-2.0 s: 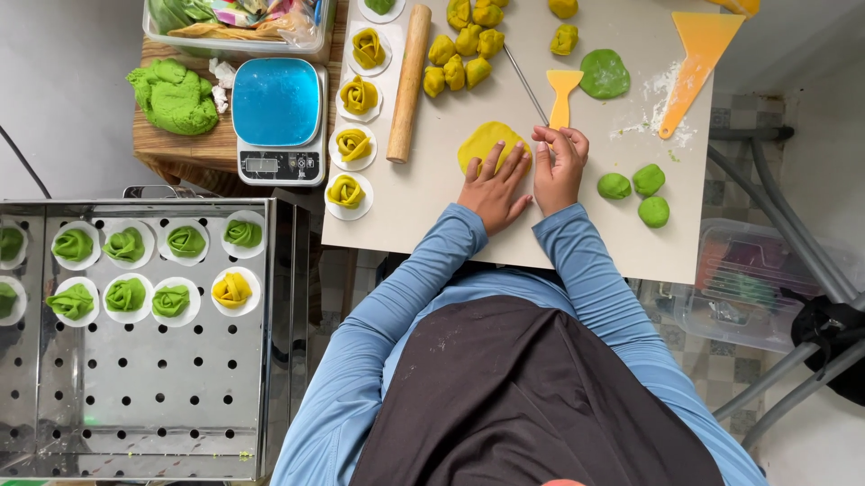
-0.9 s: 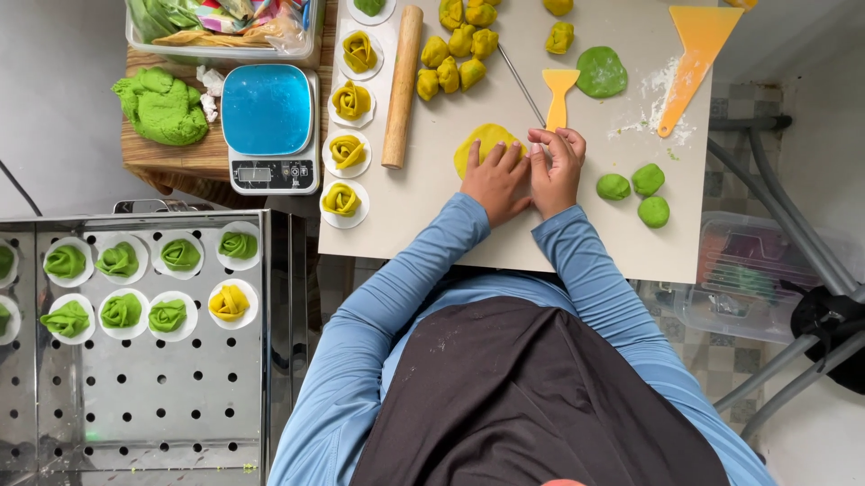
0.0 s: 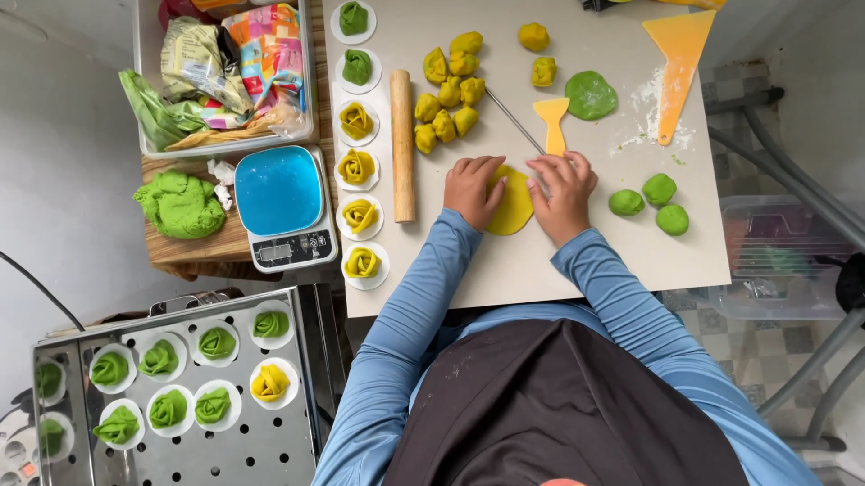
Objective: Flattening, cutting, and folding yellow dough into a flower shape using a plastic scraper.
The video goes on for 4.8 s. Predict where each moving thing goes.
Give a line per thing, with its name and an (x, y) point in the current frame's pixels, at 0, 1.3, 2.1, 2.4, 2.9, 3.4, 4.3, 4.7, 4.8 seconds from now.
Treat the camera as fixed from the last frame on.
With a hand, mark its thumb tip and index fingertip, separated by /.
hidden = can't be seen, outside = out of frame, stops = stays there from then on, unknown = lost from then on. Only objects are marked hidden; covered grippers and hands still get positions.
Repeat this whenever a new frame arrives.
small orange plastic scraper: (553, 124) (552, 136) (551, 142) (537, 155) (574, 164) (531, 198) stops
left hand: (503, 180)/(502, 159) (506, 185)/(504, 164) (506, 184)/(504, 164) (502, 176)/(495, 148) (499, 173)/(497, 145) (469, 164)/(492, 136) stops
right hand: (530, 181)/(528, 166) (553, 169)/(568, 152) (567, 160)/(570, 152) (557, 168)/(559, 162) (586, 168)/(586, 164) (528, 194)/(529, 186) stops

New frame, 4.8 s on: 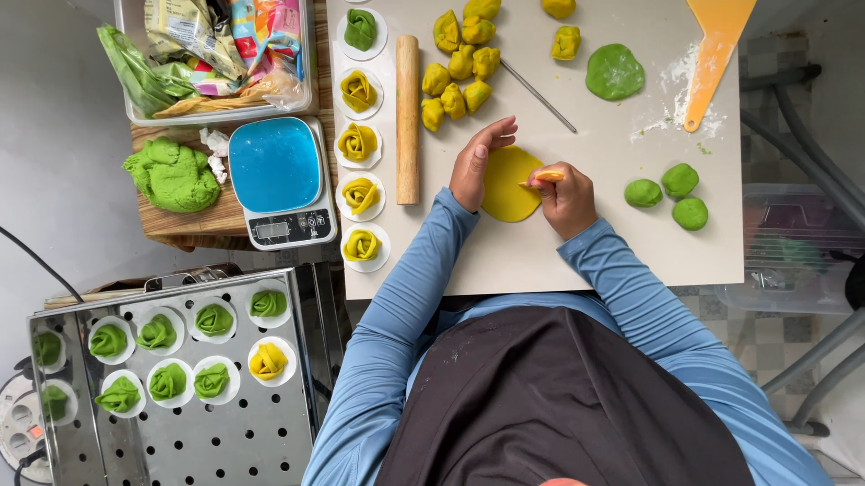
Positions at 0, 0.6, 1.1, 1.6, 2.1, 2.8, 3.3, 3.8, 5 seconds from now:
small orange plastic scraper: (542, 180) (574, 191) (579, 178) (543, 158) (533, 154) (542, 113) (505, 151) (499, 152) (530, 201)
left hand: (477, 147)/(508, 118) (475, 146)/(508, 119) (478, 145)/(514, 122) (474, 143)/(513, 108) (477, 138)/(513, 108) (453, 136)/(492, 98) (433, 133)/(477, 92) (434, 129)/(476, 90) (444, 134)/(482, 95)
right hand: (534, 180)/(540, 177) (566, 191)/(572, 188) (570, 177)/(577, 175) (523, 159)/(534, 143) (511, 160)/(515, 136) (521, 122)/(527, 102) (486, 162)/(483, 141) (481, 161)/(481, 147) (511, 209)/(517, 191)

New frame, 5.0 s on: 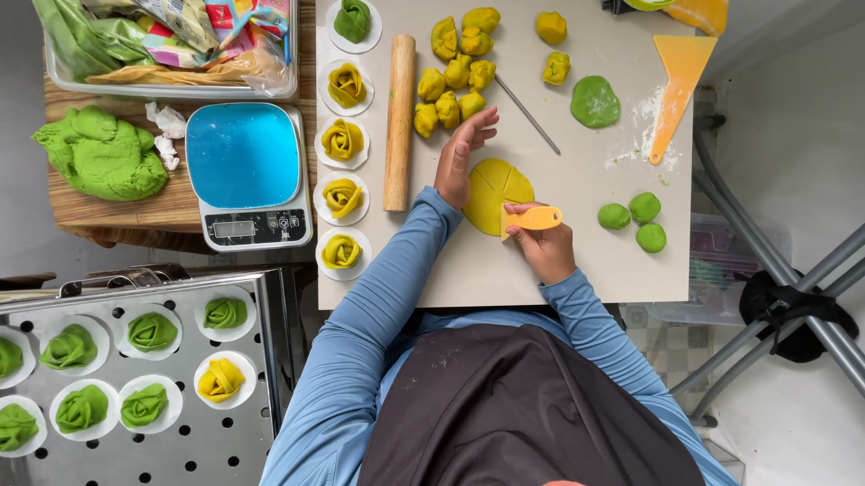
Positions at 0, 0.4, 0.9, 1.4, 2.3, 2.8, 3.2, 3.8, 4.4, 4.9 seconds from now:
small orange plastic scraper: (528, 219) (524, 216) (524, 222) (528, 253) (515, 211) (507, 211) (525, 187) stops
left hand: (455, 143)/(491, 108) (462, 145)/(500, 113) (466, 148)/(505, 117) (467, 147)/(508, 117) (460, 139)/(503, 114) (461, 138)/(503, 114) (451, 133)/(500, 112) (448, 136)/(502, 115) (451, 137)/(508, 119) (453, 139)/(511, 119)
right hand: (509, 225)/(516, 207) (504, 223)/(510, 207) (508, 226)/(512, 215) (508, 259)/(514, 244) (492, 216)/(504, 202) (487, 211)/(497, 206) (505, 192)/(509, 188) stops

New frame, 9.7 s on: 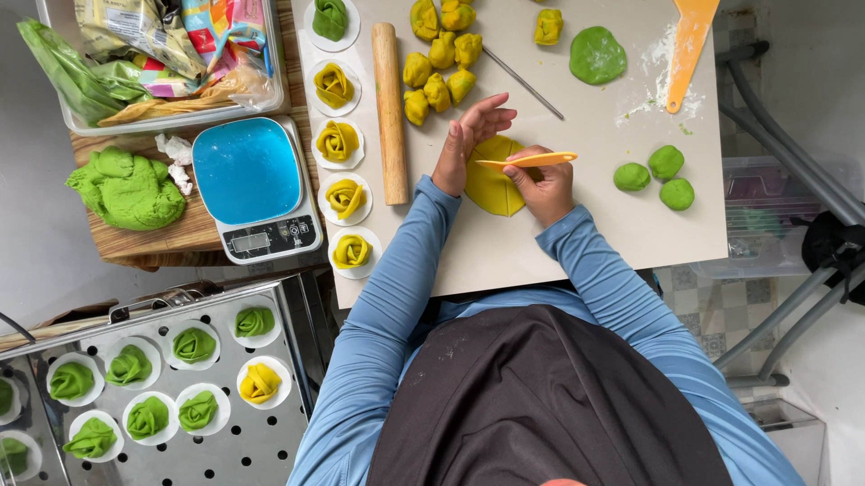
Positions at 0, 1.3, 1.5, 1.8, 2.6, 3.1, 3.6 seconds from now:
left hand: (448, 122)/(505, 93) (450, 123)/(505, 93) (451, 123)/(504, 92) (471, 137)/(510, 96) (510, 162)/(524, 117) (507, 159)/(525, 116) (497, 149)/(523, 111)

